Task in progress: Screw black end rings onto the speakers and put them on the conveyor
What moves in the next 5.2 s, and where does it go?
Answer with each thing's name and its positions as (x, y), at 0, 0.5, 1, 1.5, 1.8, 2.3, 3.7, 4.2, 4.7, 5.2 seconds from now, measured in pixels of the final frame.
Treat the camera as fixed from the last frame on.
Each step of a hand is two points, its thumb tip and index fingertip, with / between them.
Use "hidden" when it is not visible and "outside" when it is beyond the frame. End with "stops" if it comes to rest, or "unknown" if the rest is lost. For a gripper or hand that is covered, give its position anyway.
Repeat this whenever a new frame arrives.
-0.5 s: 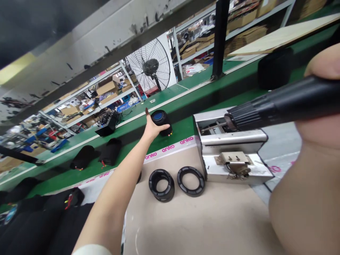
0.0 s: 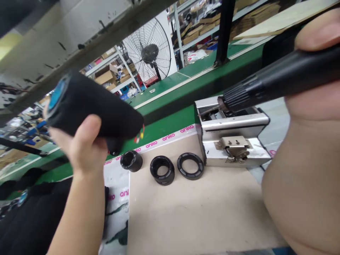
black electric screwdriver: hidden hidden (173, 173) (173, 175) (203, 159) (207, 174) (195, 207) (198, 219) (207, 206) (206, 186)
black cylindrical speaker with blue cone: (96, 110) (147, 222) (148, 221) (146, 225) (148, 228) (146, 232) (169, 215) (168, 211) (164, 215) (165, 212)
black plastic end ring: (190, 166) (190, 166) (190, 166) (190, 166) (189, 167) (191, 164) (179, 206) (179, 202) (181, 203) (187, 197)
left hand: (108, 107)/(74, 90) (166, 251)/(137, 194) outside/(133, 191) outside/(134, 198) (161, 251)/(133, 193) outside/(144, 192) (190, 250)/(143, 169) outside/(144, 168) outside/(155, 172) outside/(158, 181)

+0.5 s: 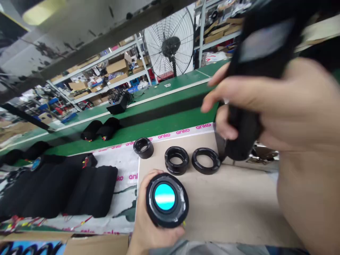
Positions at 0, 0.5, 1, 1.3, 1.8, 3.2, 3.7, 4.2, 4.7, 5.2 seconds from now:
black electric screwdriver: hidden (191, 162) (190, 164) (227, 152) (225, 168) (226, 190) (231, 201) (256, 184) (242, 172) (226, 175)
black cylindrical speaker with blue cone: (166, 200) (167, 200) (166, 203) (166, 206) (165, 208) (190, 196) (189, 193) stops
black plastic end ring: (206, 160) (205, 160) (205, 160) (205, 160) (204, 159) (195, 193) (195, 189) (202, 189) (203, 186) (192, 191)
left hand: (185, 228)/(156, 174) (185, 236)/(152, 170) (193, 236)/(152, 178) (181, 227)/(149, 173) outside/(164, 173) (212, 229)/(163, 152) (216, 234)/(163, 153) (219, 234)/(178, 155) (213, 238)/(179, 165) (209, 233)/(179, 165)

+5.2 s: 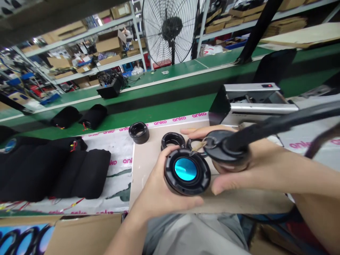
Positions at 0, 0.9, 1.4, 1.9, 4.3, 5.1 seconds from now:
black electric screwdriver: (228, 152) (221, 163) (221, 155) hidden hidden hidden
black cylindrical speaker with blue cone: (186, 172) (186, 172) (188, 172) (200, 178) (230, 162) (231, 160)
black plastic end ring: (187, 171) (188, 171) (189, 171) (200, 178) (231, 161) (231, 160)
left hand: (206, 205)/(179, 147) (214, 206)/(182, 149) (222, 212)/(175, 142) (220, 193)/(189, 148) (254, 182)/(222, 139) (267, 187)/(224, 140)
right hand: (207, 190)/(188, 141) (200, 182)/(186, 151) (207, 182)/(192, 145) unknown

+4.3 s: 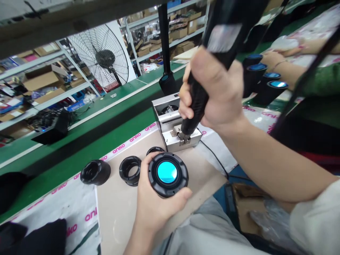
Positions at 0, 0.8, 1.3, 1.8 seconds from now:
left hand: (186, 185)/(158, 155) (190, 188)/(159, 155) (191, 186)/(169, 169) (189, 186)/(158, 156)

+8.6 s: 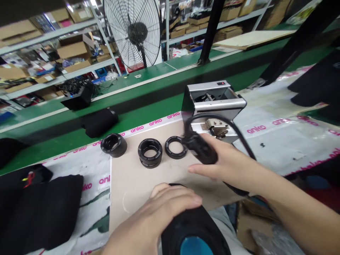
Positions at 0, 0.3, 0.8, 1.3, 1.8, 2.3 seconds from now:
black electric screwdriver: (212, 159) (187, 153) (196, 151) (186, 196) (200, 172) (202, 175)
black cylindrical speaker with blue cone: hidden (181, 220) (168, 198) (166, 197) (166, 191) (168, 190)
black plastic end ring: (176, 147) (173, 148) (173, 149) (163, 201) (165, 191) (166, 192)
right hand: (188, 166)/(186, 144) (178, 156)/(168, 137) (175, 153)/(176, 130) (160, 208)/(159, 167) (178, 205)/(168, 165) (181, 211)/(165, 160)

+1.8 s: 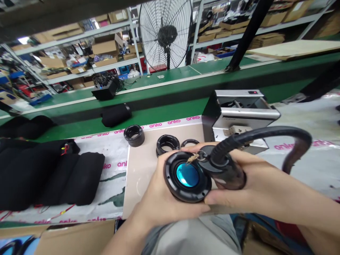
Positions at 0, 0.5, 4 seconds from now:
black plastic end ring: (188, 176) (188, 177) (195, 178)
left hand: (220, 218)/(184, 152) (217, 217)/(182, 153) (220, 207)/(190, 153)

